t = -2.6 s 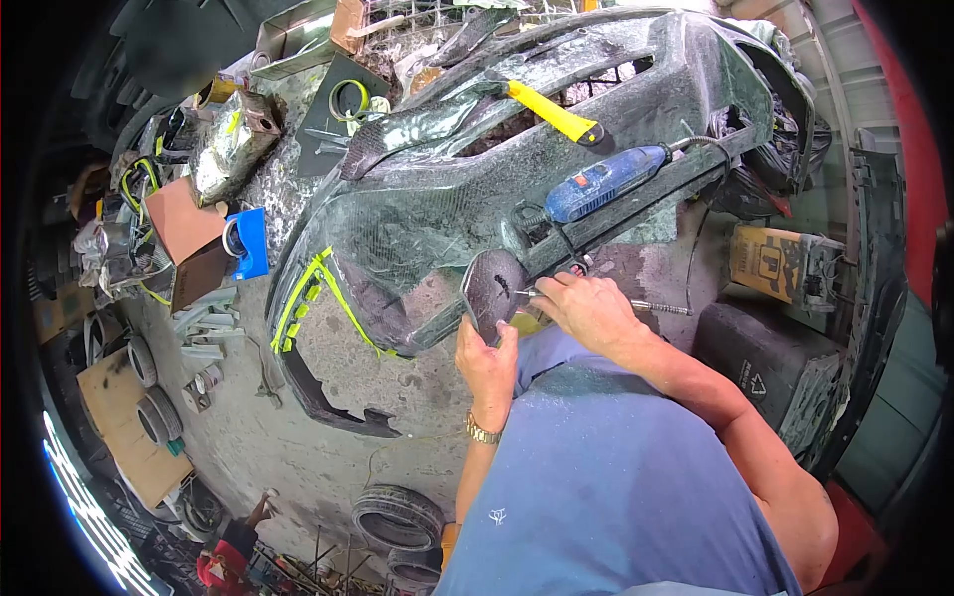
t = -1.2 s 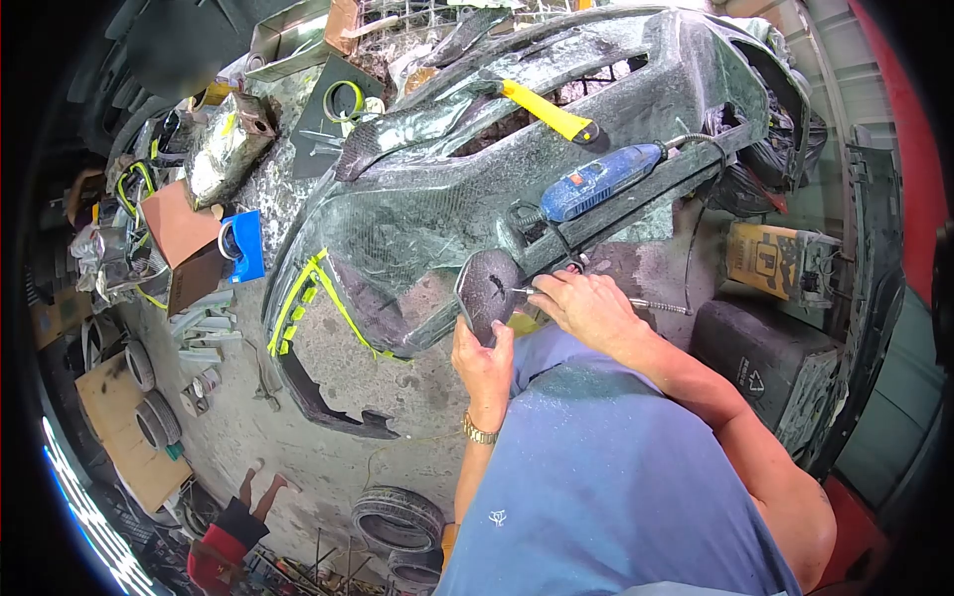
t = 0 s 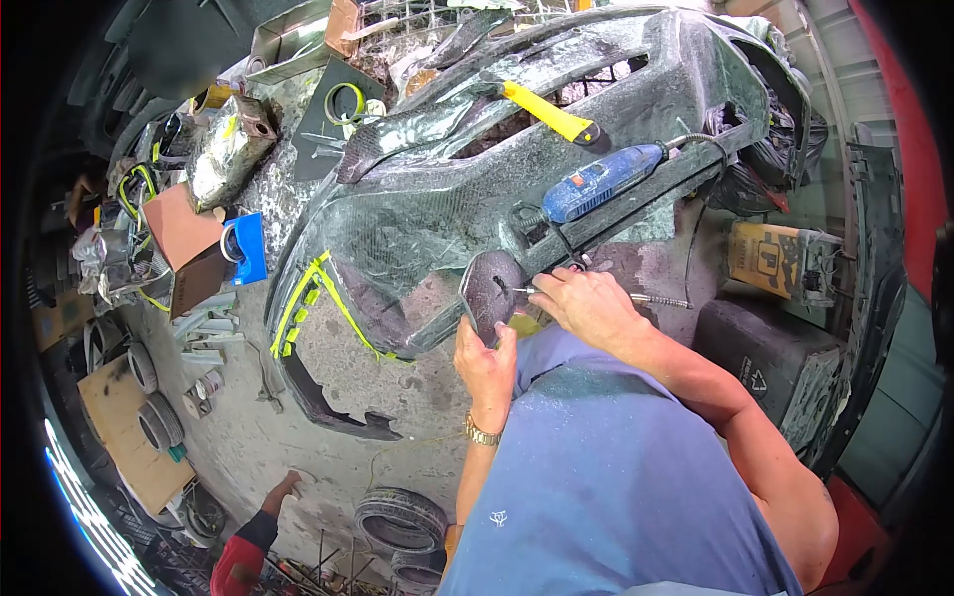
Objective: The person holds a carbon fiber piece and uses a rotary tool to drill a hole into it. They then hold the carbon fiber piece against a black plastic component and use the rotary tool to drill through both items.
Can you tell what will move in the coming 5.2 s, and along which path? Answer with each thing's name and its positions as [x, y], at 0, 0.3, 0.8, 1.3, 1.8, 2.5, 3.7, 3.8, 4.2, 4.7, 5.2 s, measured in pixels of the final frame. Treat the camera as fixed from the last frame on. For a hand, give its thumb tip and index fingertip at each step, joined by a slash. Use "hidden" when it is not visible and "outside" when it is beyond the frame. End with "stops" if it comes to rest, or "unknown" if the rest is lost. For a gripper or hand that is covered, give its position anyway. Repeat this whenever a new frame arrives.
rotary tool flex-shaft handpiece: [581, 294] [583, 301] [582, 302] [588, 283] [581, 270] [579, 257] [579, 252] [579, 250] [579, 250] [585, 254] [583, 261]
left hand: [501, 326]/[476, 310] [499, 326]/[474, 312] [498, 326]/[478, 310] [497, 319]/[474, 310] [494, 315]/[471, 305] [492, 313]/[464, 293] [491, 310]/[460, 285] stops
right hand: [534, 307]/[551, 297] [541, 311]/[546, 293] [535, 311]/[549, 302] [546, 295]/[556, 284] [536, 286]/[549, 274] [532, 279]/[545, 267] [534, 276]/[546, 261] [533, 272]/[543, 257] [532, 272]/[544, 260] [538, 274]/[553, 263] [536, 280]/[548, 265]

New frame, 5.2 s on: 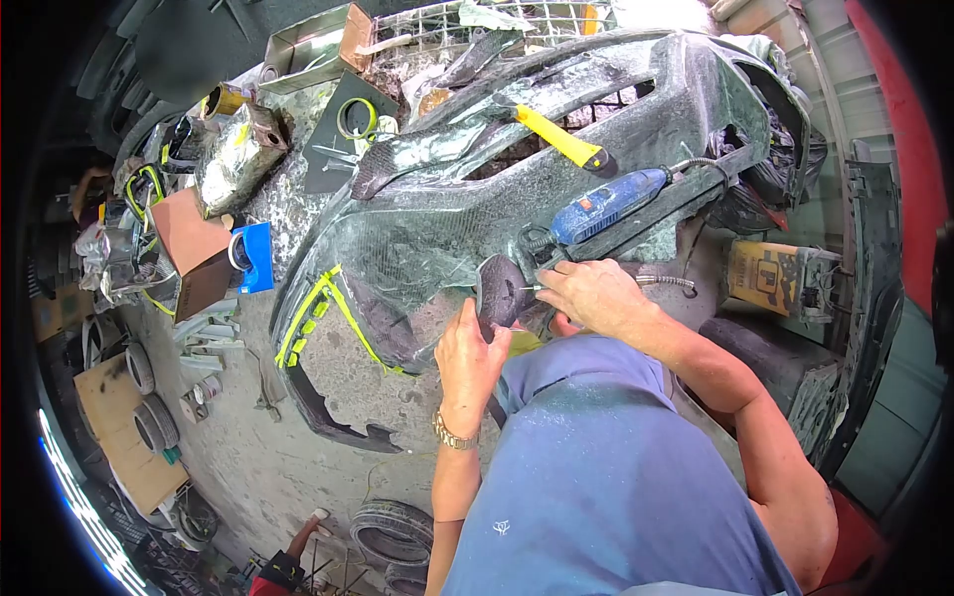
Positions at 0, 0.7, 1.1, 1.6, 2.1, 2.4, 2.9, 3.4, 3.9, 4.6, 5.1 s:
curved carbon fiber piece: [501, 295] [498, 297] [499, 297] [499, 297] [498, 296] [499, 297] [499, 298] [499, 298] [498, 299] [499, 301] [515, 333]
rotary tool flex-shaft handpiece: [589, 282] [587, 290] [585, 294] [585, 295] [582, 292] [582, 296] [581, 292] [581, 293] [579, 307] [581, 315] [570, 282]
left hand: [498, 327]/[470, 300] [499, 331]/[472, 310] [499, 333]/[469, 310] [500, 332]/[470, 309] [498, 332]/[471, 310] [498, 332]/[469, 309] [498, 332]/[470, 310] [497, 332]/[469, 310] [500, 332]/[475, 314] [499, 332]/[476, 317] [498, 356]/[476, 310]
right hand: [544, 300]/[556, 286] [544, 302]/[554, 290] [542, 306]/[550, 295] [543, 306]/[552, 295] [542, 304]/[551, 295] [541, 305]/[548, 295] [539, 305]/[546, 294] [543, 305]/[546, 291] [540, 317]/[544, 303] [543, 322]/[544, 309] [539, 300]/[544, 301]

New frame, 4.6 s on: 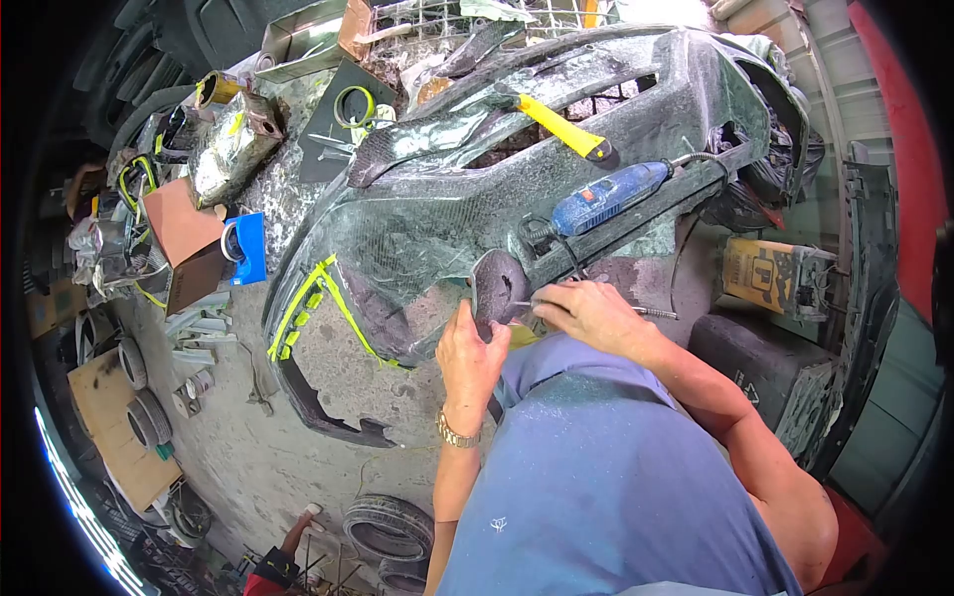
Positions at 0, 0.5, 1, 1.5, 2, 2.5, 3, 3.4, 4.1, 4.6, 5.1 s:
curved carbon fiber piece: [498, 292] [515, 324] [503, 291] [477, 304] [474, 294] [478, 291] stops
rotary tool flex-shaft handpiece: [581, 307] [571, 274] [598, 285] [592, 277] [576, 325] [577, 329] [605, 291] [608, 283] [606, 287] stops
left hand: [498, 324]/[474, 309] [498, 349]/[475, 301] [385, 375]/[347, 352] [414, 306]/[413, 304] [433, 285]/[423, 296] [437, 283]/[423, 291] [433, 271]/[428, 287] [443, 261]/[433, 278] stops
right hand: [543, 314]/[544, 301] [540, 291]/[545, 293] [564, 274]/[567, 273] [554, 290]/[558, 287] [565, 338]/[542, 296] [553, 345]/[529, 311] [574, 298]/[579, 287] [567, 290]/[580, 281] [563, 293]/[577, 283] [562, 294]/[572, 283] [561, 295]/[568, 284]

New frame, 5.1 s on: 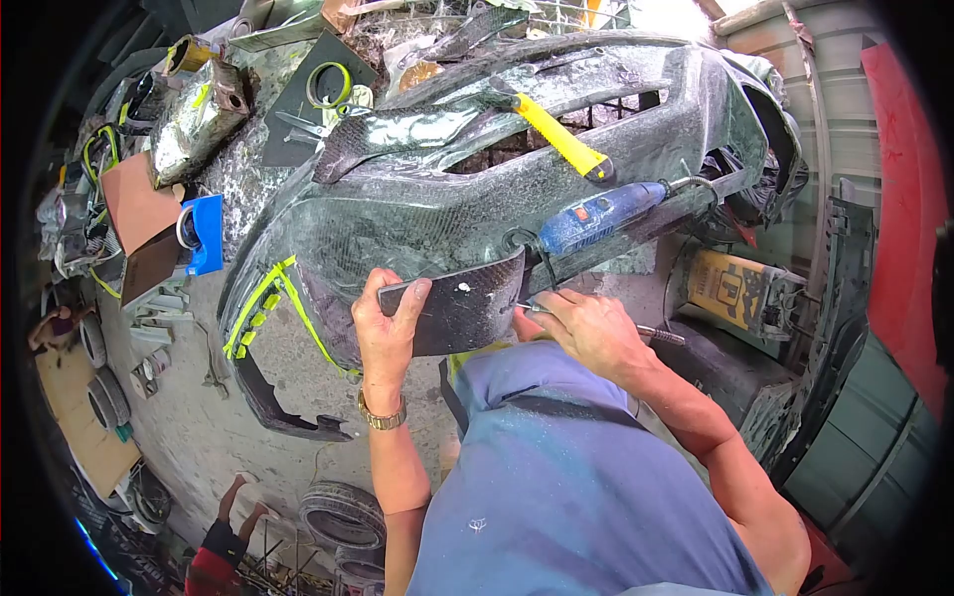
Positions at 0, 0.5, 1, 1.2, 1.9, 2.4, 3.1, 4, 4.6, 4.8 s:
rotary tool flex-shaft handpiece: [586, 319] [587, 320] [593, 315] [594, 311] [592, 313] [593, 309] [590, 311] [589, 315] [587, 285] [555, 278]
left hand: [425, 278]/[404, 296] [424, 278]/[404, 296] [425, 268]/[404, 290] [430, 258]/[407, 279] [433, 257]/[406, 281] [434, 258]/[407, 281] [434, 257]/[406, 280] [434, 256]/[407, 279] [441, 263]/[406, 252] [456, 276]/[410, 216]
right hand: [540, 320]/[548, 308] [542, 323]/[549, 307] [551, 316]/[561, 306] [551, 316]/[571, 310] [544, 319]/[556, 308] [548, 315]/[564, 305] [546, 315]/[557, 308] [546, 317]/[553, 308] [557, 298]/[562, 269] [525, 290]/[528, 263]

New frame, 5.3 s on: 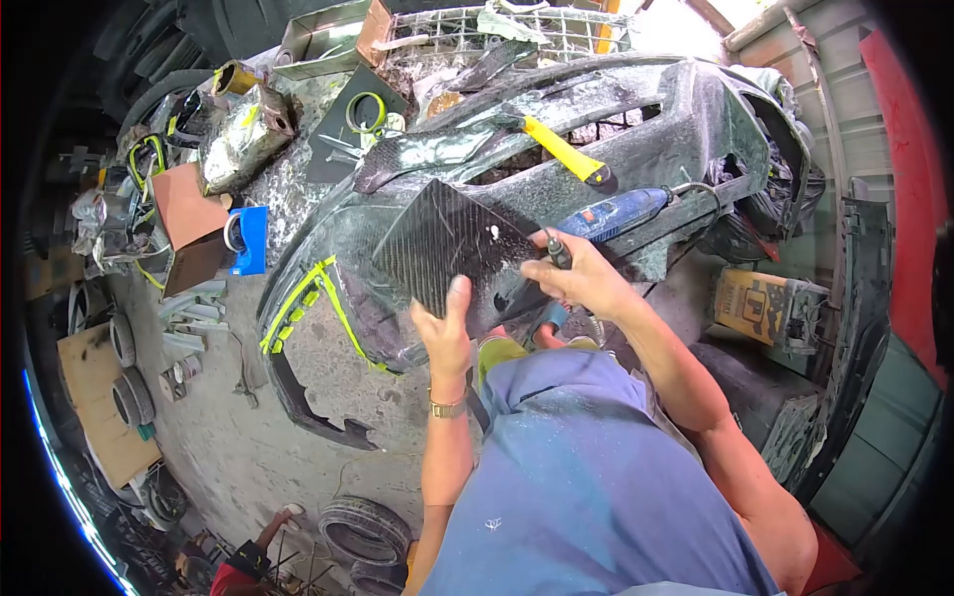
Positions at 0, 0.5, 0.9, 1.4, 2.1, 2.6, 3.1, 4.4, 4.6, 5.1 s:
curved carbon fiber piece: [459, 261] [458, 261] [453, 261] [452, 260] [451, 260] [450, 260] [442, 268] [440, 278] stops
rotary tool flex-shaft handpiece: [559, 252] [582, 323] [563, 323] [561, 319] [559, 320] [557, 323] [558, 328] stops
left hand: [449, 283]/[432, 257] [446, 274]/[421, 251] [442, 278]/[418, 254] [443, 280]/[422, 257] [440, 280]/[415, 257] [440, 281]/[419, 259] [427, 290]/[403, 267] [428, 303]/[399, 283] stops
right hand: [524, 267]/[529, 261] [548, 332]/[552, 316] [522, 326]/[538, 315] [518, 320]/[532, 311] [517, 321]/[530, 312] [512, 322]/[527, 314] [519, 323]/[532, 317] [509, 327]/[523, 320] stops

